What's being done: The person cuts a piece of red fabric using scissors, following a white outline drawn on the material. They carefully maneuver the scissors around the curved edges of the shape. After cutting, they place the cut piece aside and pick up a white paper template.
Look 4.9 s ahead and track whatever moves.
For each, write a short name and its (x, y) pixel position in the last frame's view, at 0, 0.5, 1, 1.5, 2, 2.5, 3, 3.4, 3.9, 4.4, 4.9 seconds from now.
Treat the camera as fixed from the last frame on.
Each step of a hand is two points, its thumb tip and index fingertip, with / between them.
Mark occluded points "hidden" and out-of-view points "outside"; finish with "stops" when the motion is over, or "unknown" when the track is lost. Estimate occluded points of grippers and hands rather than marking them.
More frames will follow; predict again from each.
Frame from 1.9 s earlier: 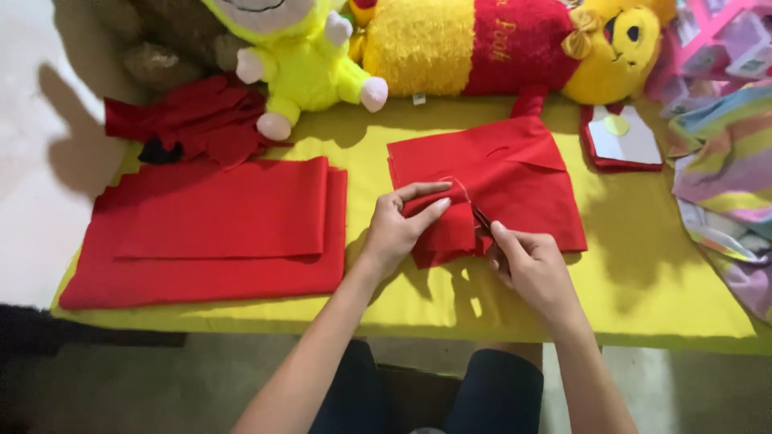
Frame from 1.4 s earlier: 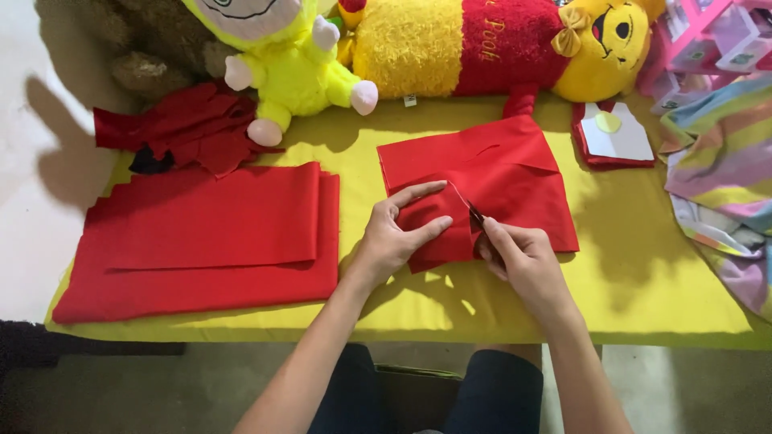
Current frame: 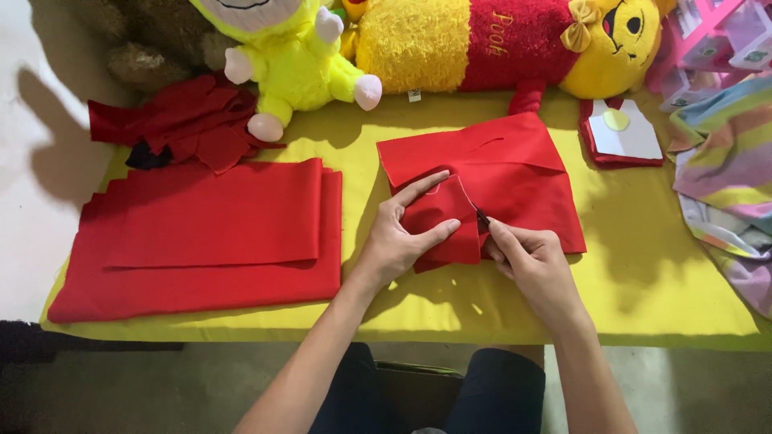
right hand: (496, 229)/(476, 219) (496, 228)/(479, 216) (494, 228)/(480, 214) (495, 229)/(480, 217) (495, 228)/(480, 215) (491, 223)/(475, 243) (491, 223)/(477, 248) (490, 224)/(478, 252) (488, 221)/(478, 258) (488, 219)/(474, 252) (488, 219)/(465, 237)

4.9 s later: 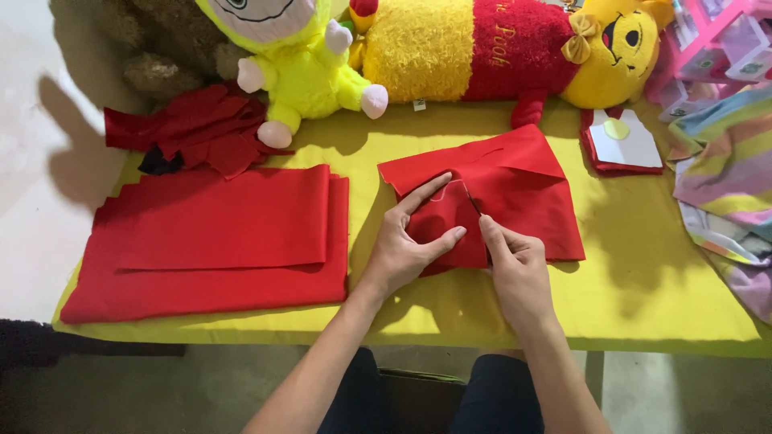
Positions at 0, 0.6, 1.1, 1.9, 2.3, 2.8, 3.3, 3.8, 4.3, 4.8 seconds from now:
red fabric with white outline: (486, 197) (484, 197) (483, 198) (486, 197) (483, 198) (485, 203) (478, 207) stops
small black thread scissors: (480, 215) (479, 211) (477, 210) (477, 205) (481, 216) (481, 226) (480, 223) (478, 230) (474, 233) (482, 232)
left hand: (465, 235)/(452, 174) (468, 240)/(455, 173) (466, 238)/(453, 171) (469, 241)/(456, 174) (448, 216)/(436, 170) (447, 228)/(447, 192) (450, 232)/(443, 196) (449, 248)/(448, 207) (445, 247)/(445, 205) (448, 243)/(445, 202)
right hand: (490, 224)/(467, 241) (490, 223)/(468, 227) (486, 215)/(458, 231) (490, 212)/(465, 225) (486, 221)/(475, 260) (490, 225)/(501, 266) (495, 223)/(514, 259) (487, 233)/(489, 259) (488, 236)/(479, 261) (497, 234)/(499, 261)

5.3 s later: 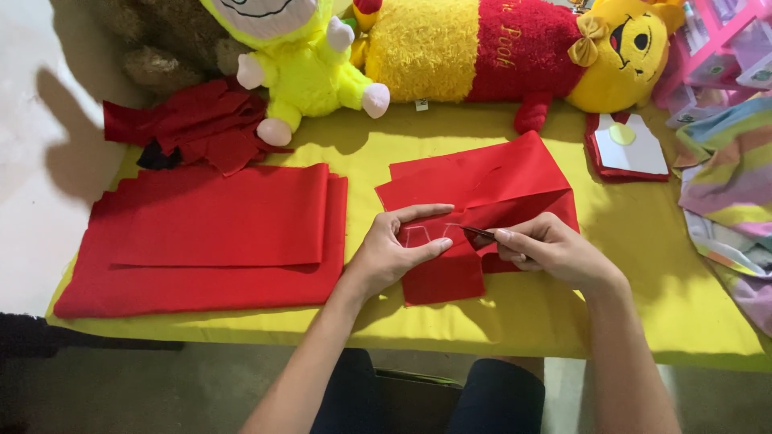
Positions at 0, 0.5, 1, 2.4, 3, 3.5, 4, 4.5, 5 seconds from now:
red fabric with white outline: (481, 211) (481, 210) (479, 212) (477, 213) (478, 215) (474, 210) (471, 214) (483, 203) (492, 197)
small black thread scissors: (487, 235) (484, 235) (480, 237) (476, 239) (476, 241) (493, 210) (475, 200) (508, 208) (525, 200)
left hand: (451, 245)/(449, 204) (454, 252)/(454, 209) (451, 257)/(454, 215) (452, 260)/(455, 216) (453, 262)/(457, 217) (439, 250)/(425, 190) (439, 252)/(415, 169) (414, 198)/(374, 162) (454, 203)/(428, 163)
right hand: (504, 238)/(507, 266) (498, 237)/(488, 259) (499, 240)/(478, 238) (495, 243)/(472, 241) (494, 245)/(472, 244) (507, 214)/(484, 221) (451, 220)/(461, 207) (484, 214)/(494, 209) (491, 203)/(502, 213)

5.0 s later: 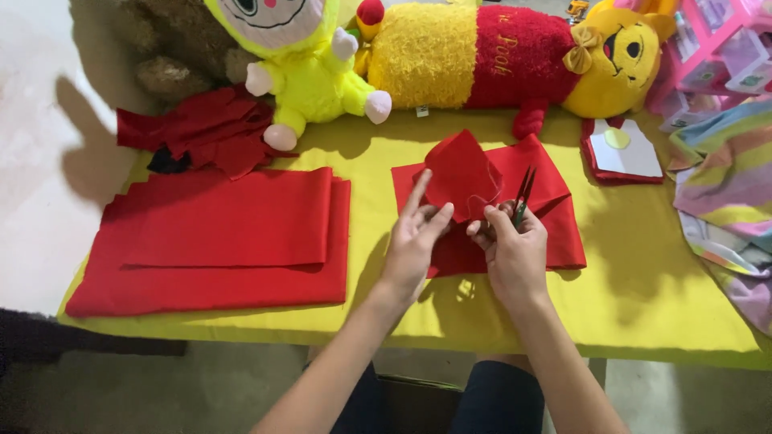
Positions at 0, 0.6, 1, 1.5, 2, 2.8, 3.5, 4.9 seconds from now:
small black thread scissors: (521, 204) (474, 244) (462, 224) (470, 233) (466, 229) stops
left hand: (451, 206)/(426, 168) (444, 210)/(442, 182) (442, 207)/(439, 178) (452, 222)/(443, 177) (449, 222)/(441, 178) (447, 224)/(435, 175) (450, 228)/(436, 178) (455, 231)/(442, 180)
right hand: (488, 207)/(499, 217) (464, 234)/(453, 249) (467, 228)/(466, 267) (481, 222)/(473, 260) (474, 231)/(460, 257) (473, 233)/(454, 251) (473, 233)/(454, 250) (471, 234)/(457, 260)

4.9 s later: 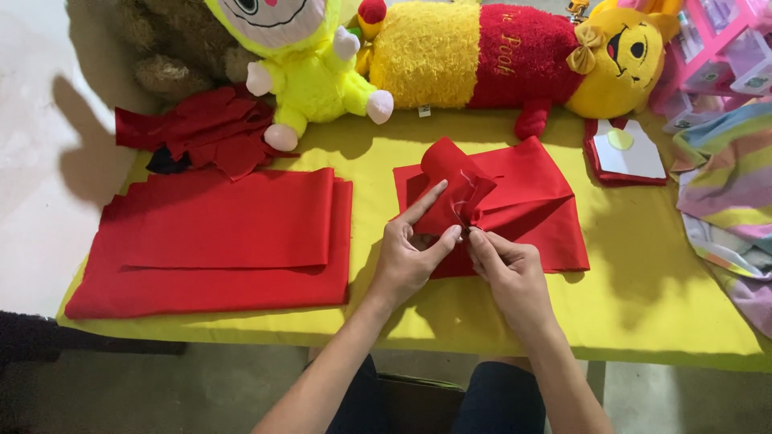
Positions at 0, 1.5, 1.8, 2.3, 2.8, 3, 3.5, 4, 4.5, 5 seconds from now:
small black thread scissors: (469, 230) (503, 220) (509, 216) (512, 215) (500, 222) (508, 241) (477, 248) (472, 251) (476, 256) (476, 260)
left hand: (459, 232)/(445, 181) (498, 293)/(453, 215) (505, 321)/(457, 229) (466, 258)/(421, 193) (464, 251)/(466, 229) (442, 249)/(443, 218) (439, 255)/(440, 213) (440, 258)/(446, 224) (443, 265)/(452, 229) (438, 270)/(451, 235)
right hand: (474, 235)/(461, 261) (481, 230)/(476, 232) (480, 233)/(482, 227) (471, 232)/(483, 225) (474, 235)/(474, 224) (487, 240)/(485, 228) (472, 257)/(469, 240) (477, 258)/(466, 246) (475, 265)/(466, 253) (478, 268)/(467, 258)

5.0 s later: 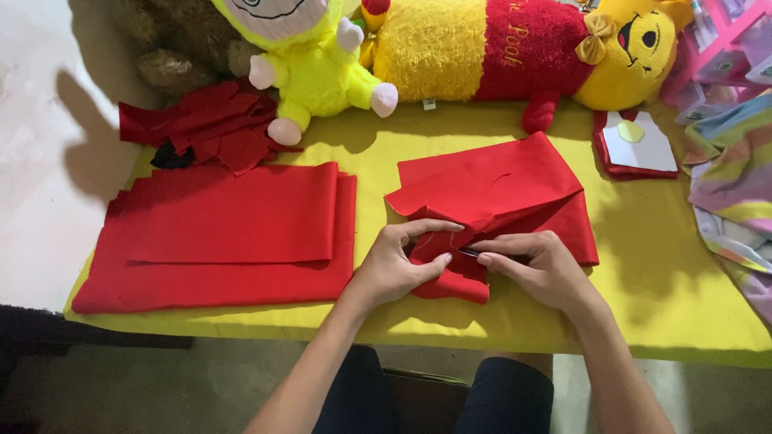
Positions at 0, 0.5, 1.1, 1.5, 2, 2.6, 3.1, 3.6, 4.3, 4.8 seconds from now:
small black thread scissors: (481, 253) (481, 253) (479, 249) (474, 243) (464, 243) (456, 238) hidden hidden hidden hidden
left hand: (444, 263)/(456, 228) (443, 263)/(455, 227) (446, 260)/(455, 221) (455, 253)/(454, 204) (455, 253)/(449, 199) (445, 241)/(449, 197) (446, 241)/(436, 186) (448, 244)/(432, 184) (443, 238)/(434, 185) (444, 239)/(431, 185)
right hand: (483, 261)/(473, 251) (482, 259)/(468, 251) (481, 256)/(469, 246) (478, 250)/(467, 239) (476, 255)/(469, 242) (465, 248)/(458, 237) (462, 245)/(455, 233) (466, 246)/(453, 236) (470, 245)/(452, 238) (469, 247)/(452, 246)

